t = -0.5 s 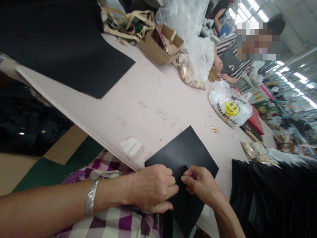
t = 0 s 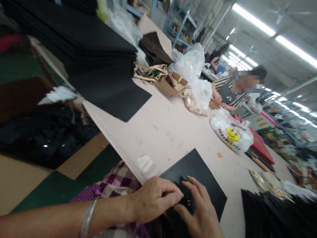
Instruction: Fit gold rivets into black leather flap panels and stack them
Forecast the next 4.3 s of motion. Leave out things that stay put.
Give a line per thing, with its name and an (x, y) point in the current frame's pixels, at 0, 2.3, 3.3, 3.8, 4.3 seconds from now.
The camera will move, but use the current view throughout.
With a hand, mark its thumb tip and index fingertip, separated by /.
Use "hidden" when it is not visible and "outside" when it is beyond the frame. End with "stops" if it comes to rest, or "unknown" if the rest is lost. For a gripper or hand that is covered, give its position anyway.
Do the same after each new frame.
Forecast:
black leather flap panel: (193, 185) (210, 181) stops
black leather flap panel: (106, 91) (133, 135) (138, 159) (133, 152) (165, 149)
small gold rivet: (189, 200) hidden hidden (206, 191) (206, 191)
small gold rivet: hidden hidden (122, 164) (133, 160) hidden
left hand: (181, 193)/(185, 198) (82, 120)/(88, 121) (106, 161)/(118, 167) (121, 161)/(128, 163) (150, 168)/(175, 157)
right hand: (180, 201)/(181, 182) (148, 157)/(152, 154) (123, 162)/(125, 164) (133, 157)/(139, 155) (184, 153)/(183, 152)

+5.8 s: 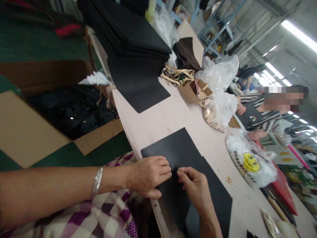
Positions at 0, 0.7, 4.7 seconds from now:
left hand: (162, 193)/(172, 180) (160, 191)/(168, 178) outside

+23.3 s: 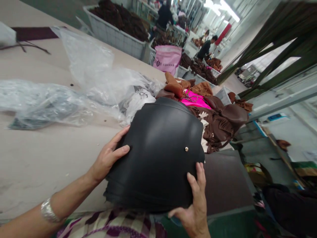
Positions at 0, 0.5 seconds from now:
left hand: (130, 145)/(130, 128) (116, 142)/(121, 130)
right hand: (167, 211)/(189, 174) (173, 202)/(194, 167)

